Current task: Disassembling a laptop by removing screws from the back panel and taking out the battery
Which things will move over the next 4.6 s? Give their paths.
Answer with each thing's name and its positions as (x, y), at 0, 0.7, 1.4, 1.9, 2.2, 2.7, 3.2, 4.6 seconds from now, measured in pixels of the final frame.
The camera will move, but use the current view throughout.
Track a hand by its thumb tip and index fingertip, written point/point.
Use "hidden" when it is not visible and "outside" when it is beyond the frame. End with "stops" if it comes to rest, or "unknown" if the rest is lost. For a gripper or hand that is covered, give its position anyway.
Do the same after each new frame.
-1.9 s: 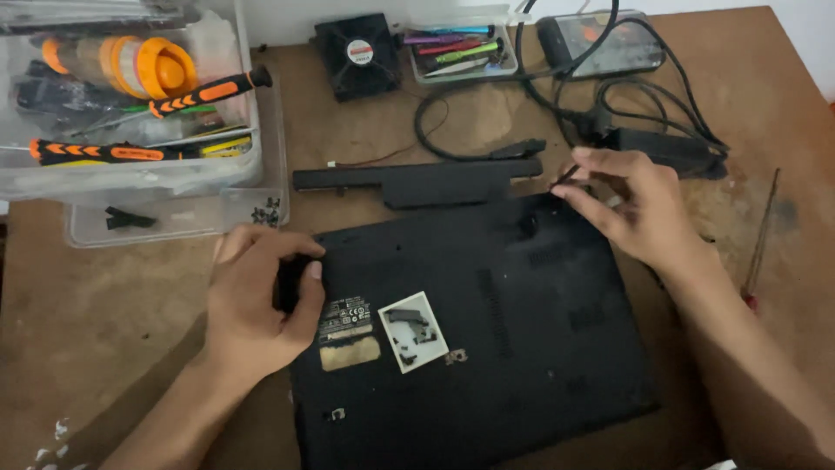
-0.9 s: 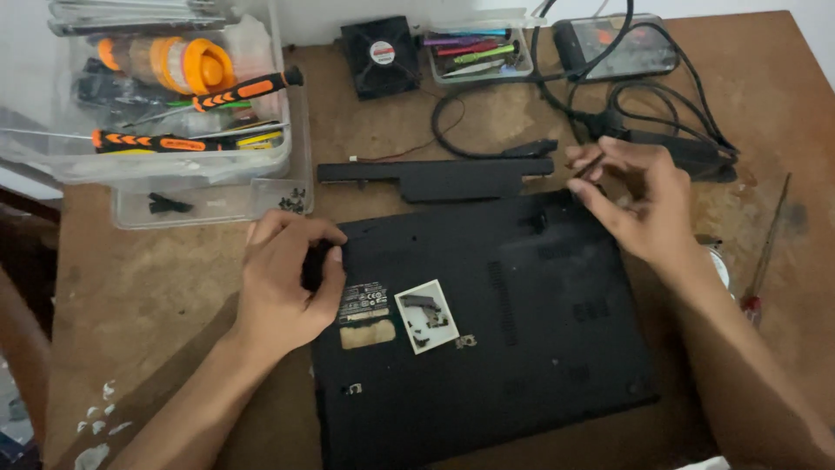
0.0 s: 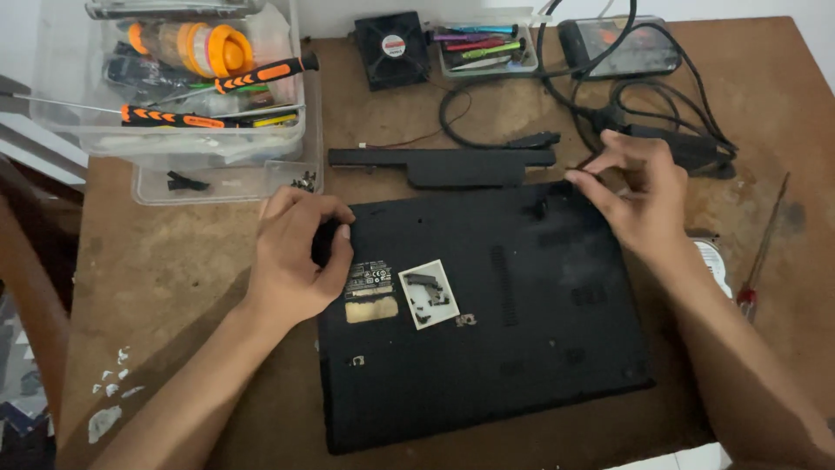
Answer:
thin black precision screwdriver: (590, 159) (581, 156) (585, 156) (435, 264) (435, 265) (439, 258) (425, 205) (454, 178)
left hand: (338, 229)/(345, 221) (341, 229)/(351, 216) (413, 333)/(405, 272) (412, 348)/(398, 261) (413, 349)/(398, 257) (409, 345)/(391, 259) (393, 266)/(384, 253) (332, 264)/(341, 250)
right hand: (575, 177)/(608, 137) (563, 170)/(592, 130) (573, 178)/(618, 131) (434, 293)/(448, 216) (428, 303)/(442, 228) (436, 292)/(452, 211) (408, 240)/(438, 158) (440, 205)/(478, 133)

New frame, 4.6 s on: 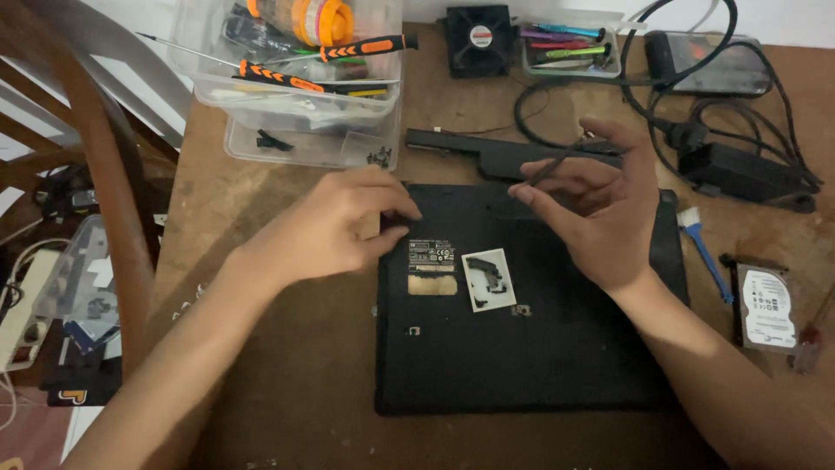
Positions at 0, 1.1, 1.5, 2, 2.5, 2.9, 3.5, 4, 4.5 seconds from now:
thin black precision screwdriver: (545, 170) (565, 203) (561, 210) (494, 118) (441, 150) (427, 161) (425, 169) (431, 159) (413, 169)
tiny black screw: hidden (482, 237) (484, 238) (446, 160) hidden hidden hidden hidden hidden
left hand: (409, 235)/(420, 223) (475, 238)/(468, 240) (474, 238)/(465, 227) (442, 174)/(434, 162) (408, 185)/(424, 156) (391, 195)/(409, 159) (381, 176)/(402, 138) (397, 232)/(373, 185) (407, 242)/(378, 182)
right hand: (523, 194)/(580, 128) (524, 235)/(608, 172) (517, 235)/(615, 182) (459, 158)/(522, 81) (438, 173)/(447, 120) (427, 176)/(429, 144) (429, 183)/(423, 152) (428, 179)/(431, 145) (417, 185)/(406, 149)

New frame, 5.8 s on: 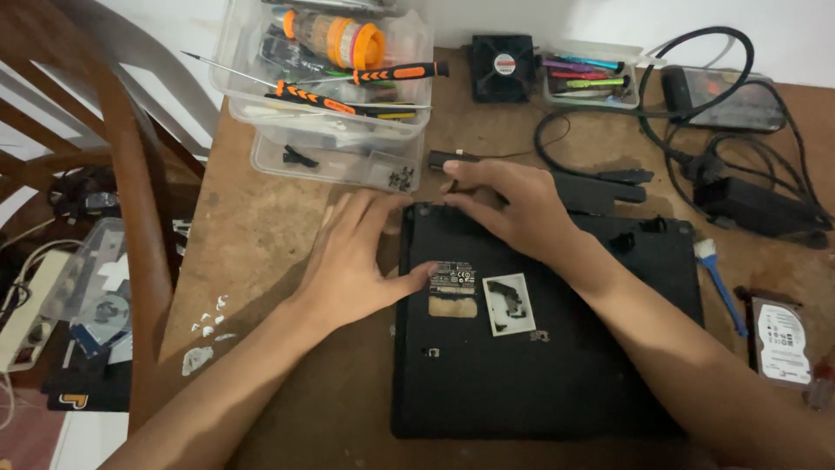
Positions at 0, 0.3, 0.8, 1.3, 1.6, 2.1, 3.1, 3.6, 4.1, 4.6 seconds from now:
thin black precision screwdriver: (450, 184) (453, 190) (454, 186) (515, 149) (572, 259) (548, 284) (576, 276) (582, 293) (530, 290) (440, 342)
tiny black screw: hidden hidden hidden hidden hidden hidden (518, 311) (520, 311) (493, 301) hidden
left hand: (427, 265)/(410, 201) (430, 261)/(407, 200) (427, 262)/(411, 199) (433, 265)/(412, 201) (474, 311)/(471, 275) (493, 345)/(501, 302) (520, 320)/(517, 297) (518, 320)/(507, 308) (499, 298)/(474, 299) (426, 363)/(432, 354)
right hand: (448, 200)/(449, 169) (454, 204)/(450, 165) (451, 204)/(452, 169) (498, 170)/(523, 142) (558, 284)/(596, 223) (538, 309)/(558, 252) (559, 293)/(610, 242) (560, 306)/(627, 268) (518, 311)/(535, 268) (453, 355)/(431, 331)

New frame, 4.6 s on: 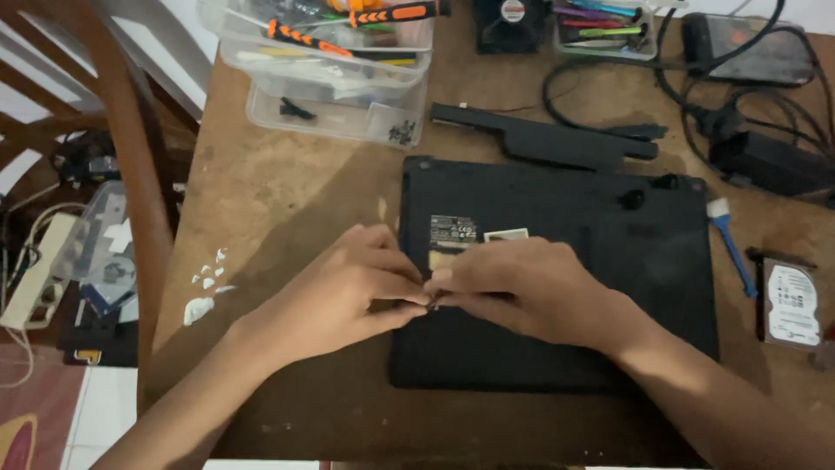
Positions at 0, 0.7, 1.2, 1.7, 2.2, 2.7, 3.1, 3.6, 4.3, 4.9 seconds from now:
left hand: (425, 312)/(431, 304) (419, 303)/(415, 303) (409, 357)/(420, 278) (412, 362)/(427, 272) stops
right hand: (452, 303)/(431, 279) (440, 319)/(415, 301) (441, 325)/(408, 305) (448, 312)/(422, 300) (434, 320)/(415, 300) (437, 323)/(418, 299) (434, 319)/(420, 297) (425, 312)/(418, 291) (420, 313)/(421, 287) (432, 322)/(420, 295)

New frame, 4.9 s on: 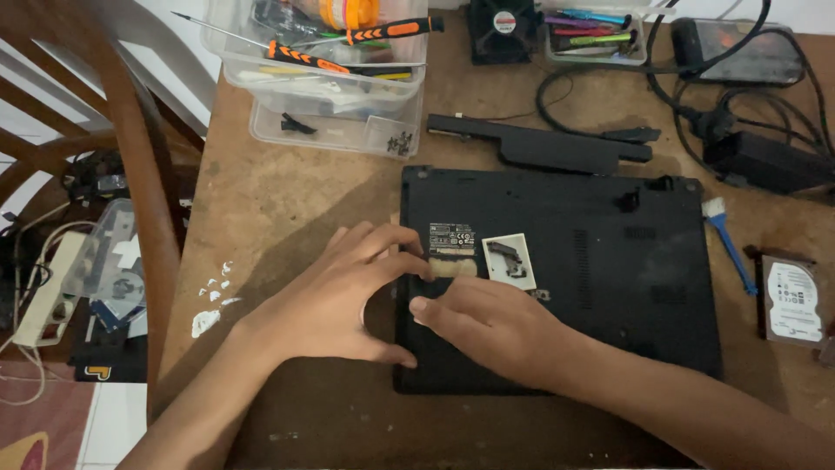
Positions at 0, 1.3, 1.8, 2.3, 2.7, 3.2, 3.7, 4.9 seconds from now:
thin black precision screwdriver: hidden hidden hidden (463, 271) (537, 240) (537, 235) (573, 229) (571, 246)
left hand: (413, 368)/(427, 277) (414, 367)/(428, 277) (414, 368)/(427, 276) (416, 364)/(426, 280) (431, 347)/(430, 278) (427, 349)/(428, 278) (471, 292)/(465, 254) (498, 297)/(486, 264)
right hand: (433, 328)/(419, 301) (424, 316)/(426, 318) (432, 329)/(422, 305) (457, 293)/(454, 274) (528, 258)/(543, 239) (525, 249)/(544, 228) (548, 240)/(602, 191) (542, 257)/(594, 218)

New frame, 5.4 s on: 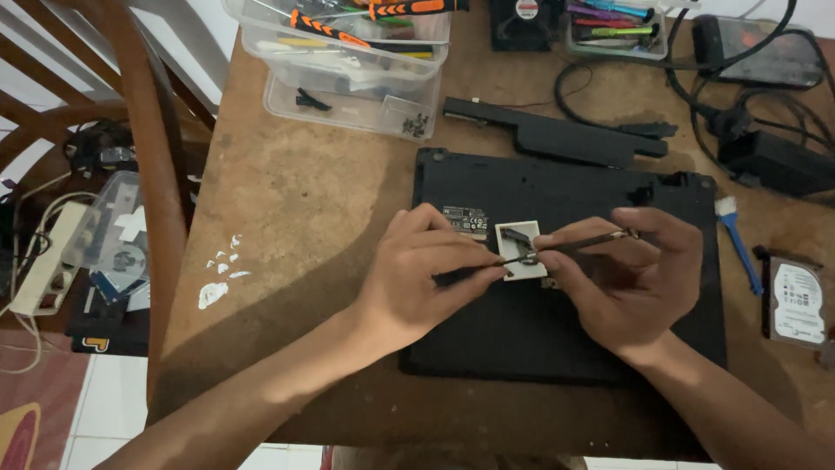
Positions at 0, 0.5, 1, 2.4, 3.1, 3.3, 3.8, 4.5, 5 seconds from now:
thin black precision screwdriver: (577, 244) (461, 327) hidden hidden hidden hidden hidden hidden hidden
left hand: (501, 272)/(501, 262) (444, 347)/(441, 335) (418, 371)/(414, 364) (436, 267)/(443, 243) (433, 269)/(442, 244) stops
right hand: (550, 258)/(614, 213) (458, 342)/(440, 320) (426, 376)/(410, 366) (424, 376)/(397, 368) (426, 381)/(395, 369) (428, 382)/(403, 376) (417, 393)/(394, 394) (415, 385)/(398, 386) (413, 398)/(410, 390)

